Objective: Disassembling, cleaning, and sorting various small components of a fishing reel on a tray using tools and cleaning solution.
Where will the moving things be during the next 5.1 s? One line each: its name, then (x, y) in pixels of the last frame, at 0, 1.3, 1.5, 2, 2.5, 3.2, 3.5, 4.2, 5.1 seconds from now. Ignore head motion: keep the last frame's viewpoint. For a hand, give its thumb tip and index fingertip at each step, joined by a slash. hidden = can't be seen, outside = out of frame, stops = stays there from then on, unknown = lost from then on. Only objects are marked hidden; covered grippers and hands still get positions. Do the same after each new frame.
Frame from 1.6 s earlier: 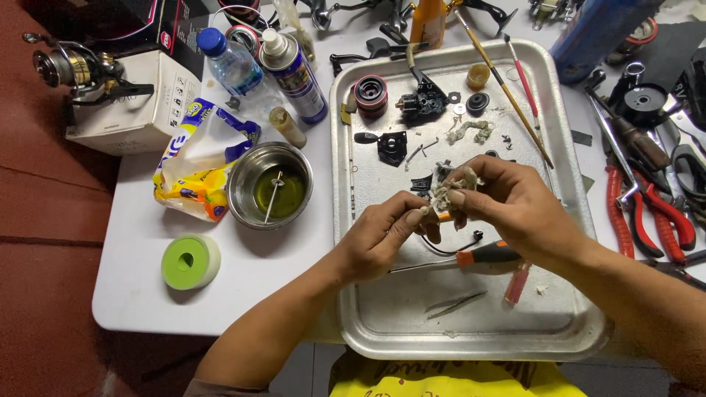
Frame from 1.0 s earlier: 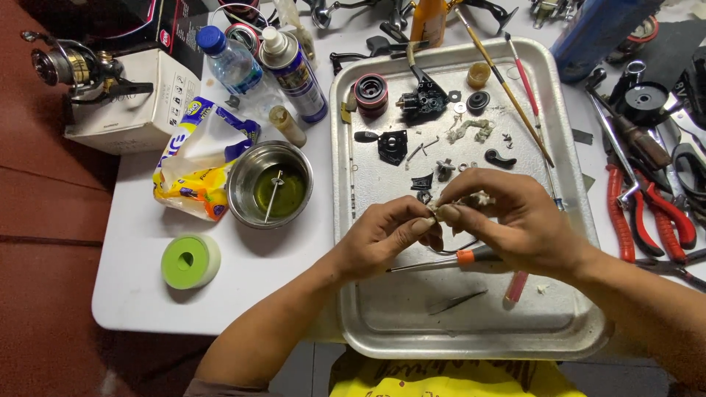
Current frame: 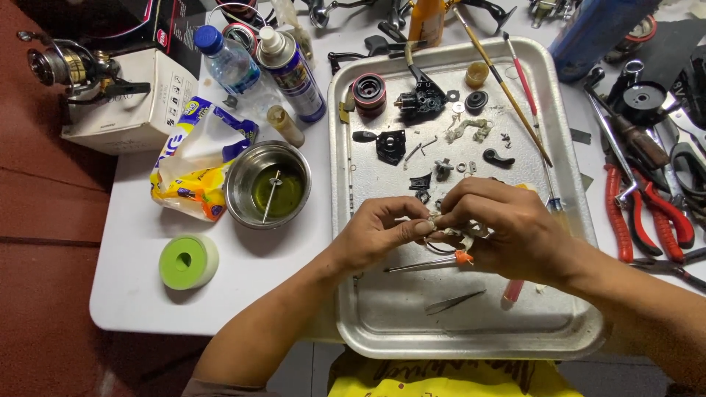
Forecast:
dirty crumpled tissue: (468, 234) (539, 136) (544, 154) (531, 169) stops
steel bowl: (268, 184) (268, 184) (268, 184) (268, 184) (263, 186) (265, 183) (253, 185) (332, 202) (363, 260)
black and orange screwdriver: (461, 258) (461, 258) (461, 258) (461, 258) (461, 258) (461, 258) (461, 258) (461, 258) (559, 200)
small metal bearing: (431, 219) (380, 259) (380, 259) (380, 259) (380, 259) (380, 259) hidden hidden hidden
left hand: (432, 222)/(440, 222) (371, 195)/(389, 205) (312, 179)/(320, 180) (284, 186)/(281, 173) (243, 181)/(227, 166) (233, 186)/(228, 173) (221, 188)/(217, 174) (301, 182)/(306, 170) (327, 232)/(335, 213)
right hand: (441, 228)/(445, 227) (531, 150)/(543, 144) (528, 166)/(541, 144) (529, 177)/(534, 155) (531, 176)/(531, 150) (401, 261)/(394, 247) (387, 256)/(384, 250) (424, 237)/(427, 218) (543, 192)/(558, 183)

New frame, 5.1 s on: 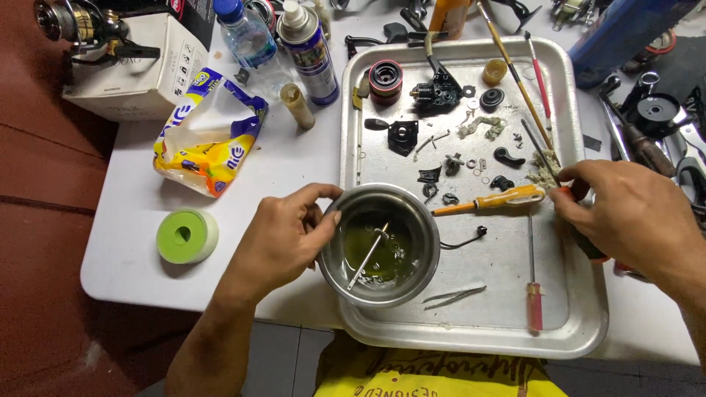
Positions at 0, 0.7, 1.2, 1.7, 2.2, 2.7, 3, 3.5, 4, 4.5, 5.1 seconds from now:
dirty crumpled tissue: (544, 171) (544, 171) (544, 171) (544, 171) (544, 171) (548, 169) (551, 168) (563, 165) (505, 180) (431, 171) (433, 176)
steel bowl: (378, 245) (340, 227) (337, 219) (347, 218) (403, 236) (411, 240) (413, 244) (393, 252) (424, 259) stops
black and orange screwdriver: (568, 204) (543, 204) stops
left hand: (338, 216)/(346, 198) (292, 207)/(299, 189) (295, 201)/(298, 181) (307, 199)/(309, 180) (365, 209)/(372, 200) (374, 214)/(378, 205) (373, 218)/(375, 209) (357, 229)/(360, 219) (410, 211)/(396, 174) (424, 171)/(429, 160) (424, 188)/(432, 133)
right hand: (553, 194)/(567, 187) (432, 245)/(429, 234) (399, 236)/(408, 238) (406, 247)/(414, 246) (443, 233)/(428, 222) (559, 176)/(562, 158) (557, 190)/(553, 152) (578, 167)/(584, 154) (529, 186)/(526, 165) (450, 184)/(445, 158) (448, 190)/(447, 170)

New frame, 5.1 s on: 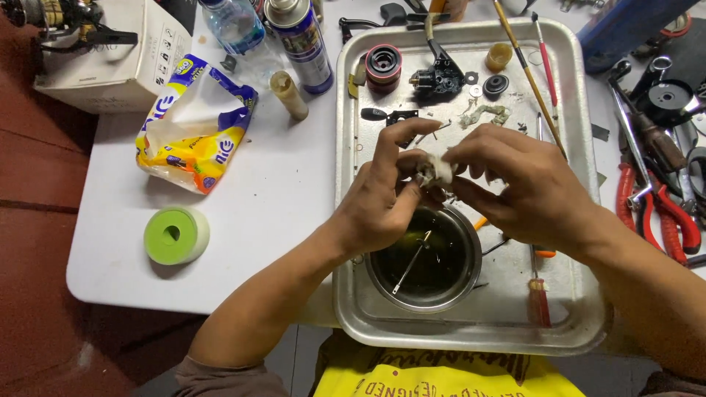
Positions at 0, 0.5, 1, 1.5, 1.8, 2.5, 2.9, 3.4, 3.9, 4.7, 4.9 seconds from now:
dirty crumpled tissue: (435, 172) (509, 193) (589, 215) stops
small metal bearing: hidden hidden hidden (441, 249) (454, 226) (449, 223) (445, 224) (447, 225) (446, 231) (445, 227) (451, 230)
left hand: (425, 185)/(434, 125) (428, 184)/(433, 156) (426, 181)/(424, 168) (436, 237)/(447, 215) (451, 240)/(449, 226) (445, 233)/(446, 216) (444, 227)/(442, 217) (438, 225)/(450, 220) (442, 242)/(443, 223) (442, 239)/(453, 220) (445, 237)/(453, 225)
right hand: (450, 185)/(450, 165) (485, 244)/(468, 207) (439, 257)/(450, 253) (450, 260)/(448, 248) (456, 239)/(446, 240) (459, 230)/(445, 218) (446, 240)/(451, 213) (457, 240)/(458, 217) (453, 241)/(447, 222) (450, 239)/(453, 219) (451, 242)/(463, 233)

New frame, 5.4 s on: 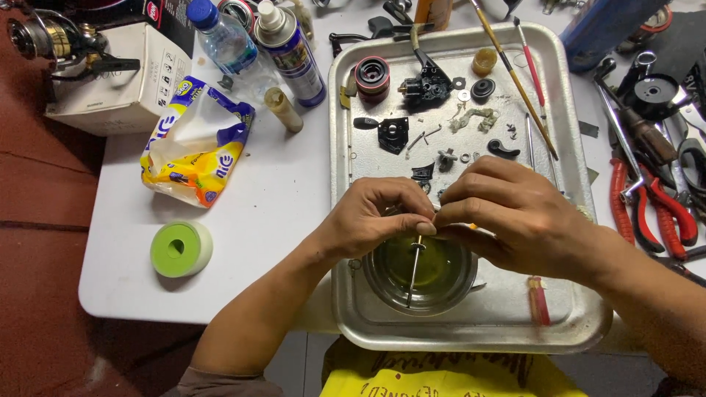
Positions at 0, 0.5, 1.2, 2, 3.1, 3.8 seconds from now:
left hand: (431, 228)/(430, 223) (430, 215)/(438, 208) (413, 192)/(414, 196) (431, 222)/(428, 221) (430, 219)/(438, 206) (418, 222)/(421, 220)
right hand: (435, 237)/(436, 220) (432, 228)/(446, 208) (432, 251)/(443, 238) (433, 236)/(439, 221) (445, 219)/(455, 209) (555, 188)/(556, 161)

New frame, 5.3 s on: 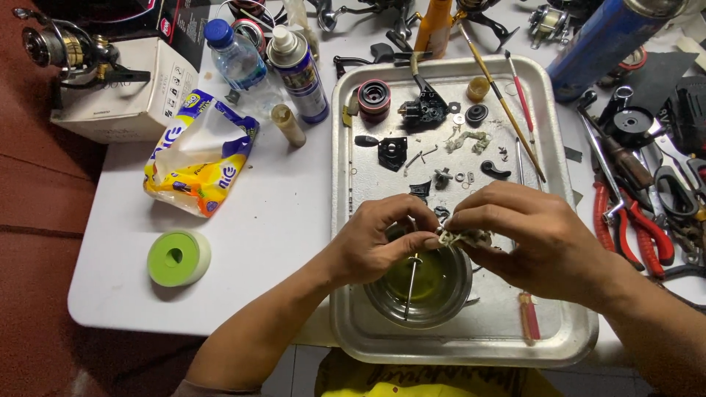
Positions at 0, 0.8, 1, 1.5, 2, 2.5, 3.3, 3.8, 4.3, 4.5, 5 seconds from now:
dirty crumpled tissue: (463, 237) (475, 255) (467, 250) (495, 244) (579, 211) (565, 242) stops
clean white tissue: hidden hidden hidden hidden hidden hidden hidden (191, 139) (189, 122) (313, 122) (455, 200)
left hand: (434, 240)/(437, 231) (436, 250)/(439, 238) (434, 252)/(433, 241) (418, 248)/(425, 238) (412, 201)/(413, 194) (415, 208)/(411, 201) (373, 164)/(362, 162) (193, 139)/(143, 116) (136, 114)/(139, 122) (249, 148)/(251, 137) (448, 185)/(451, 176)
right hand: (457, 249)/(450, 224) (453, 264)/(443, 248) (455, 260)/(452, 242) (491, 264)/(487, 242) (559, 220)/(555, 214) (466, 125)/(468, 103) (434, 267)/(443, 255) (445, 269)/(433, 240) (465, 234)/(457, 205) (446, 217)/(437, 124) (470, 169)/(457, 145)

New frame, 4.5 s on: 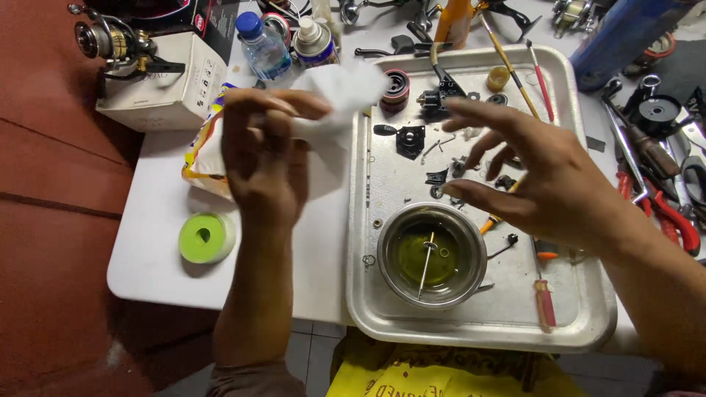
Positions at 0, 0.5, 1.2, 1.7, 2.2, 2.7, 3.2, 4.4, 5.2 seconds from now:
clean white tissue: (336, 97) (469, 177) (406, 156) (377, 146) (383, 151) (394, 177) (405, 203) (475, 207) (463, 208)
thin metal ring: (443, 253) (443, 253) (443, 253) (444, 246) (445, 239) (446, 231) (442, 192) (467, 235) hidden
left hand: (279, 119)/(280, 110) (462, 164)/(466, 155) (415, 142)/(397, 137) (381, 143)/(386, 146) (410, 154)/(410, 148) (437, 228)/(447, 220) (436, 188)/(445, 187) (460, 238)/(478, 224) (459, 214)/(454, 217)
right hand: (461, 196)/(453, 104) (484, 147)/(472, 122) (458, 202)/(468, 155) (448, 265)/(458, 250) (447, 258)/(458, 249) (443, 243)/(451, 221) (471, 210)/(480, 186) (495, 172)/(484, 161) (492, 162)/(487, 153)

